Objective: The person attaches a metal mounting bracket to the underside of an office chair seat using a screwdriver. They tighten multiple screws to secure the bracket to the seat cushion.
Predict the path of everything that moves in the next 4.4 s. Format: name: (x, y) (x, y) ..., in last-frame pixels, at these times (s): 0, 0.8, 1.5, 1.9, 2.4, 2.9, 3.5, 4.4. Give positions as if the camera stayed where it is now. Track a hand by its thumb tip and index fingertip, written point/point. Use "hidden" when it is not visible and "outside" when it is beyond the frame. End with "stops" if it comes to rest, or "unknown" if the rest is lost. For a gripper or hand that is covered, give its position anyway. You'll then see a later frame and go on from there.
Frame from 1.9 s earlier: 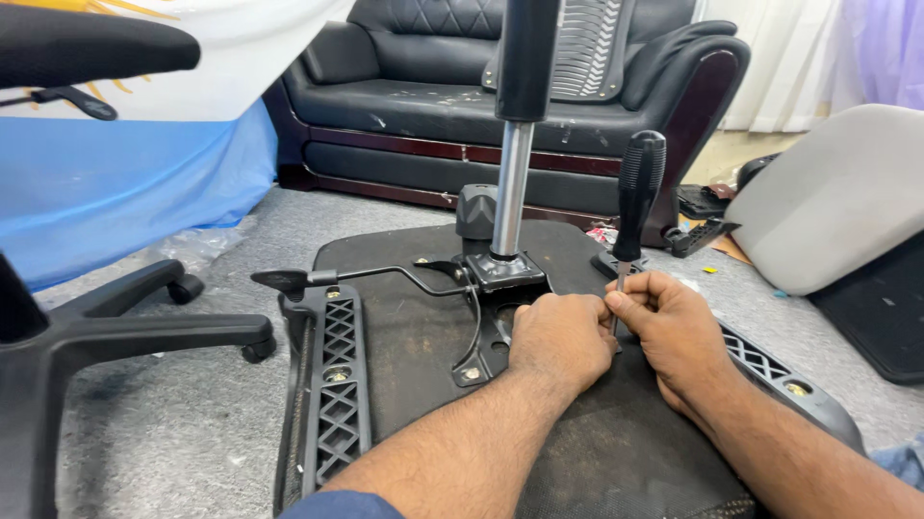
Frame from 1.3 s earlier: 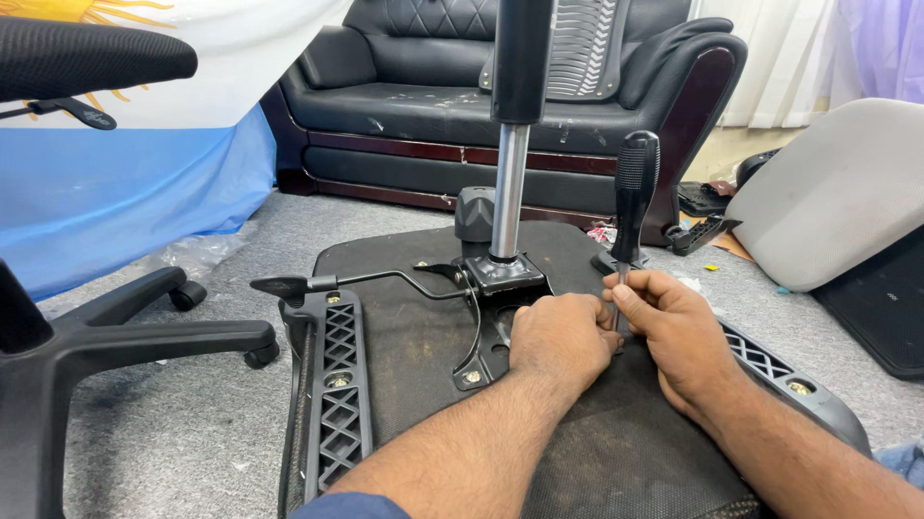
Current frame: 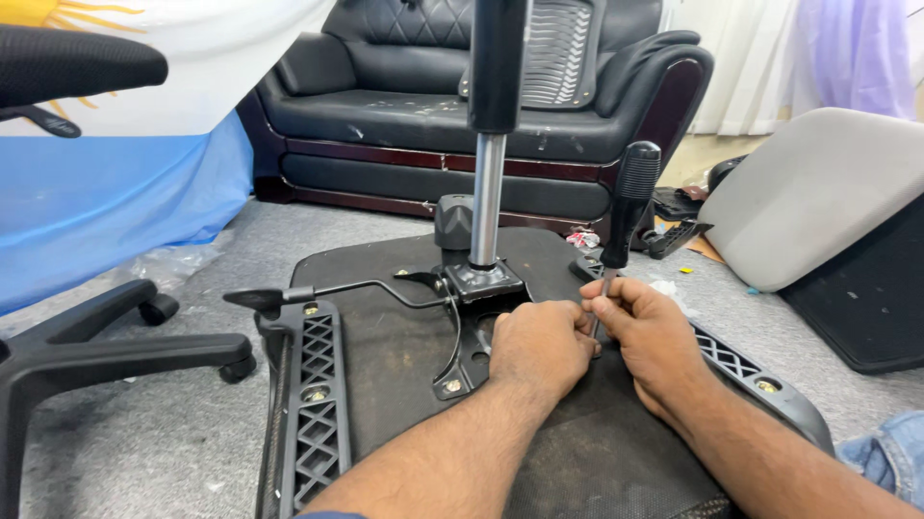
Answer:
black-handled screwdriver: (621, 232) (623, 232) (617, 233) (619, 237) (647, 240) (615, 237) (620, 237) (647, 233)
right hand: (595, 303)/(585, 297) (600, 301)/(592, 291) (602, 301)/(590, 294) (594, 307)/(600, 305) (609, 294)/(592, 284) (591, 311)/(591, 305) (602, 302)/(590, 303) (610, 300)/(619, 302)

